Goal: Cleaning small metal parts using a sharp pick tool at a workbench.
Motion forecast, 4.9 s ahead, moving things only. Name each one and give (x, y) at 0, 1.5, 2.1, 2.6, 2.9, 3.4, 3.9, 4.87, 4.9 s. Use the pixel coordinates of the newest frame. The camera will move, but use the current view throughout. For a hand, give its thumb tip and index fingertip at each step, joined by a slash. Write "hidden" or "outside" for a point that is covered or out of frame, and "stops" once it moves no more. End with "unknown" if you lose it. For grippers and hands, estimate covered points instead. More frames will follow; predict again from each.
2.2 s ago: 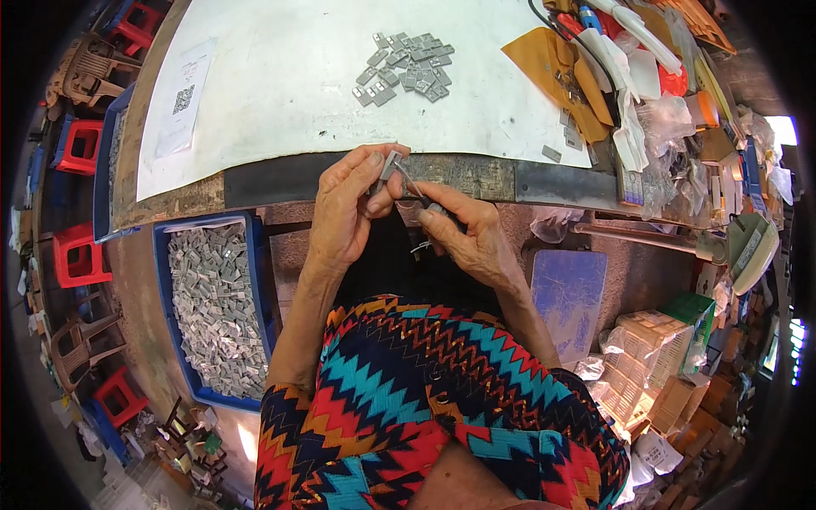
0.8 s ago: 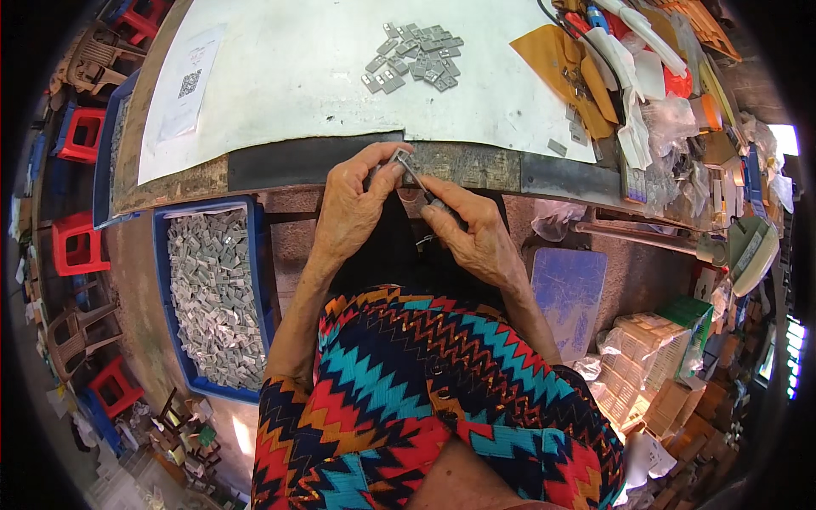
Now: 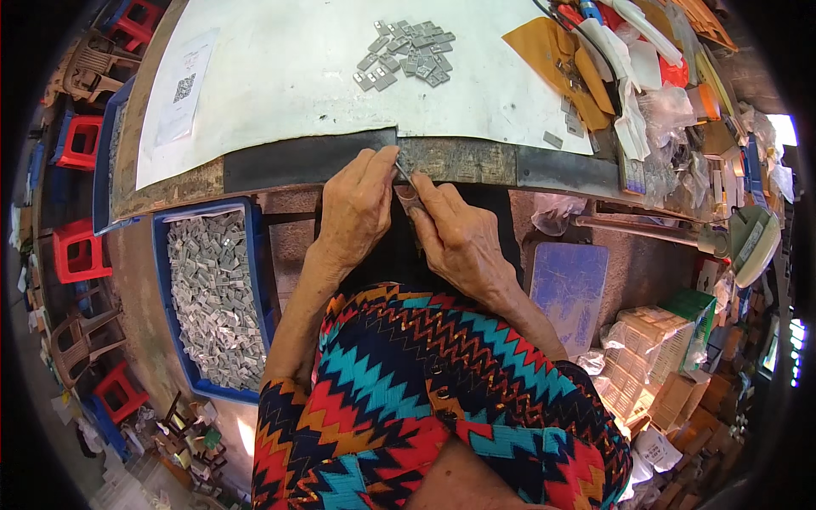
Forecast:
metal pick tool with gray wrapped handle: (414, 189) (415, 225) (416, 225) (450, 179) (447, 179) (435, 193) (426, 197) (423, 187) (424, 186)
small gray metal plate: hidden hidden hidden (403, 116) (417, 141) (389, 146) (390, 150) (390, 135) (390, 134)
left hand: (387, 173)/(395, 150) (396, 65)/(401, 52) (411, 86)/(421, 78) (391, 112)/(394, 107) (407, 148)/(411, 127) (385, 151)/(393, 143) (391, 161)/(396, 150) (397, 167)/(403, 151) (398, 168)/(404, 152)
right hand: (415, 216)/(420, 176) (409, 237)/(401, 211) (412, 238)/(405, 211) (445, 190)/(435, 162) (440, 193)/(426, 165) (428, 207)/(423, 169) (418, 211)/(414, 177) (421, 211)/(425, 175) (422, 211)/(425, 175)

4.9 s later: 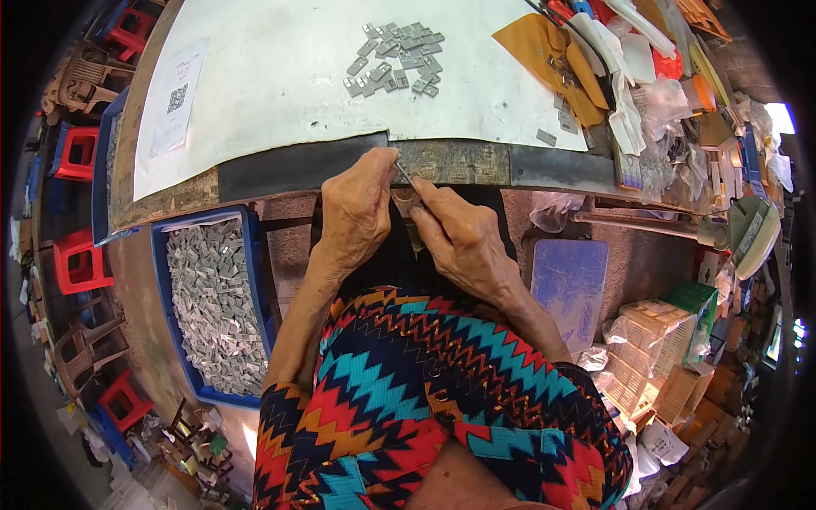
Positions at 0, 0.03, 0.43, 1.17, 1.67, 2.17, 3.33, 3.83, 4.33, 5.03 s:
metal pick tool with gray wrapped handle: (416, 190) (417, 189) (425, 190) (425, 211) (429, 208) (446, 186) (420, 203) (406, 188) (380, 206) (421, 214)
small gray metal plate: hidden hidden hidden hidden hidden (389, 142) (377, 165) hidden hidden hidden
left hand: (390, 171)/(394, 155) (391, 172)/(395, 156) (379, 141)/(385, 124) (376, 65)/(368, 60) (379, 63)/(373, 61) (373, 126)/(399, 129) (382, 171)/(384, 153) (378, 170)/(383, 153) (342, 188)/(348, 169) (240, 199)/(239, 180)
right hand: (415, 214)/(417, 178) (416, 214)/(417, 178) (419, 199)/(412, 170) (420, 223)/(413, 201) (425, 221)/(419, 194) (437, 200)/(428, 168) (416, 216)/(410, 184) (408, 215)/(412, 182) (382, 226)/(376, 200) (419, 233)/(403, 210)

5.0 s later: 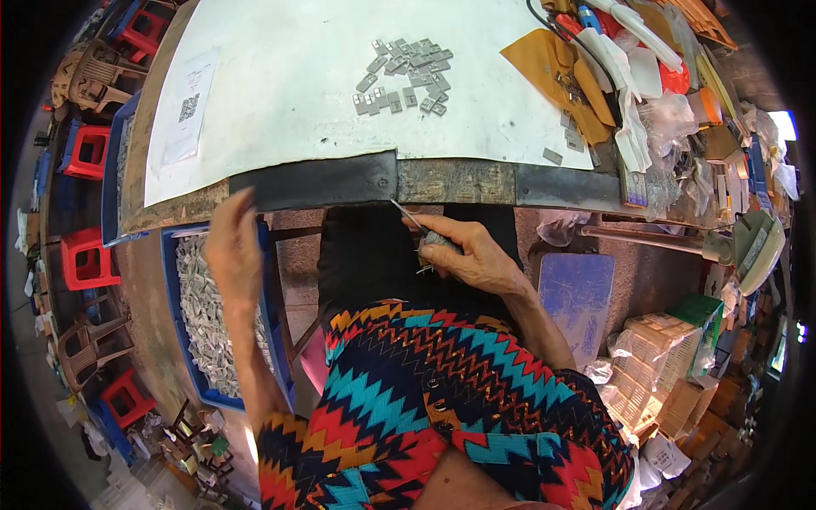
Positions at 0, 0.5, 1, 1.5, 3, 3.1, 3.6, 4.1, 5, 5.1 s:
metal pick tool with gray wrapped handle: (426, 232) (441, 237) (468, 201) (445, 159) (424, 168) (425, 169) (427, 170) (406, 161) (426, 173) (431, 172)
small gray metal plate: hidden hidden (408, 121) (413, 178) (385, 131) (386, 131) (387, 133) (384, 134) hidden hidden
left hand: (248, 212)/(246, 194) (425, 106)/(416, 96) (410, 129)/(411, 121) (420, 187)/(418, 170) (384, 135)/(389, 135) (386, 136)/(391, 136) (387, 138)/(392, 139) (379, 147)/(379, 138) (341, 109)/(351, 104) (338, 101)/(344, 101)
right hand: (424, 251)/(409, 227) (439, 253)/(427, 228) (462, 220)/(444, 192) (426, 174)/(422, 169) (426, 193)/(417, 155) (429, 193)/(418, 152) (430, 194)/(419, 152) (430, 193)/(414, 153) (425, 191)/(418, 159) (431, 191)/(421, 162)

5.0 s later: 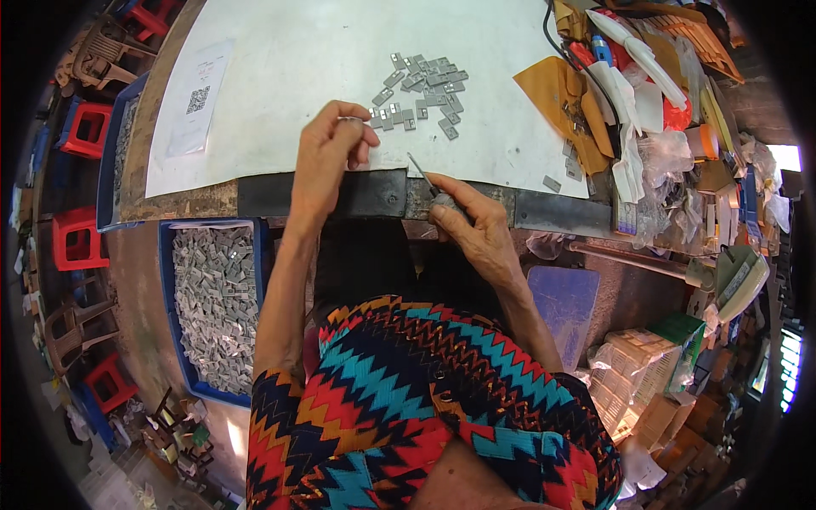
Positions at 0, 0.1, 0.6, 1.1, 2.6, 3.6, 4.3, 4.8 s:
metal pick tool with gray wrapped handle: (436, 194) (440, 194) (441, 205) (439, 198) (438, 193) (419, 204) (439, 198) (446, 187)
small gray metal plate: (375, 119) (375, 119) hidden hidden (407, 150) hidden hidden hidden
left hand: (360, 125)/(369, 119) (357, 115)/(362, 114) (380, 121)/(365, 113) (381, 124)/(372, 112) (405, 160)/(400, 156) (248, 219)/(247, 196) (383, 131)/(380, 121) (392, 132)/(390, 118)
right hand: (434, 211)/(428, 180) (439, 212)/(432, 182) (439, 222)/(433, 194) (437, 215)/(433, 187) (440, 206)/(436, 172) (423, 218)/(410, 189) (440, 213)/(435, 185) (444, 199)/(439, 172)

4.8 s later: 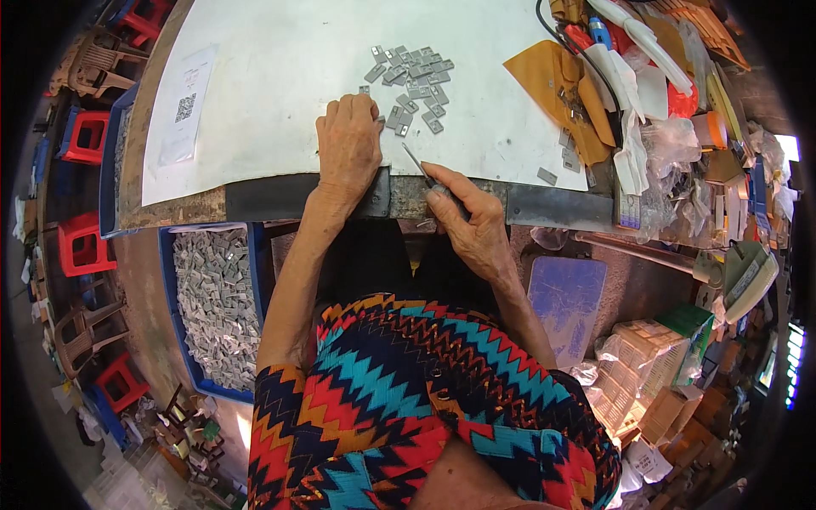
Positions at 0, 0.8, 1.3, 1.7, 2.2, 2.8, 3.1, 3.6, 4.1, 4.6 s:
metal pick tool with gray wrapped handle: (432, 184) (421, 184) (421, 186) (410, 180) (426, 191) (426, 202) (433, 201) (443, 184) (434, 192) (436, 194)
small gray metal plate: (380, 124) (385, 147) (388, 149) hidden hidden hidden hidden hidden hidden hidden
small gray metal plate: (365, 91) (365, 91) (365, 91) (365, 91) (365, 91) (365, 91) (362, 90) (381, 129) (397, 154) (405, 158)
left hand: (378, 127)/(375, 113) (384, 147)/(389, 145) (390, 155)/(389, 150) (386, 156)/(382, 151) (391, 156)/(389, 150) (367, 90)/(350, 91) (372, 96)/(351, 94) (370, 122)/(381, 125) (395, 152)/(410, 146) (407, 161)/(411, 152)
right hand: (429, 197)/(425, 168) (426, 203)/(416, 167) (426, 209)/(420, 171) (422, 208)/(413, 174) (425, 206)/(418, 179) (424, 215)/(413, 191) (431, 214)/(423, 191) (441, 202)/(436, 172) (433, 208)/(432, 175) (435, 212)/(435, 179)

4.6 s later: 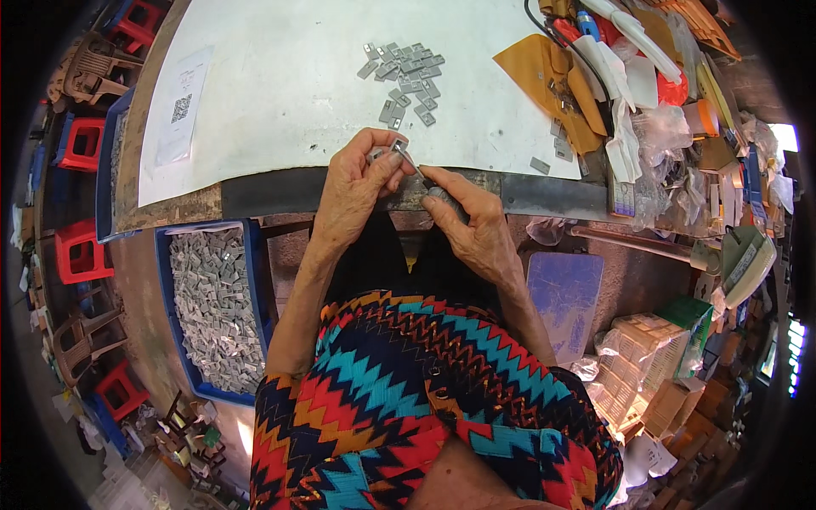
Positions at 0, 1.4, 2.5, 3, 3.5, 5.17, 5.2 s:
metal pick tool with gray wrapped handle: (430, 185) (424, 188) (436, 209) (442, 195) (425, 195) (411, 216) (412, 216)
small gray metal plate: (398, 147) (374, 124) hidden hidden hidden hidden hidden
small gray metal plate: (386, 112) hidden hidden (379, 122) (390, 152) hidden hidden
left hand: (400, 153)/(404, 144) (381, 132)/(384, 118) (392, 114)/(376, 107) (375, 113)/(377, 111) (389, 158)/(397, 148) (378, 177)/(384, 160) (377, 177)/(382, 161)
right hand: (429, 202)/(428, 170) (421, 195)/(409, 179) (433, 219)/(426, 195) (437, 206)/(428, 181) (420, 211)/(417, 184) (410, 210)/(388, 213) (409, 209)/(387, 215)

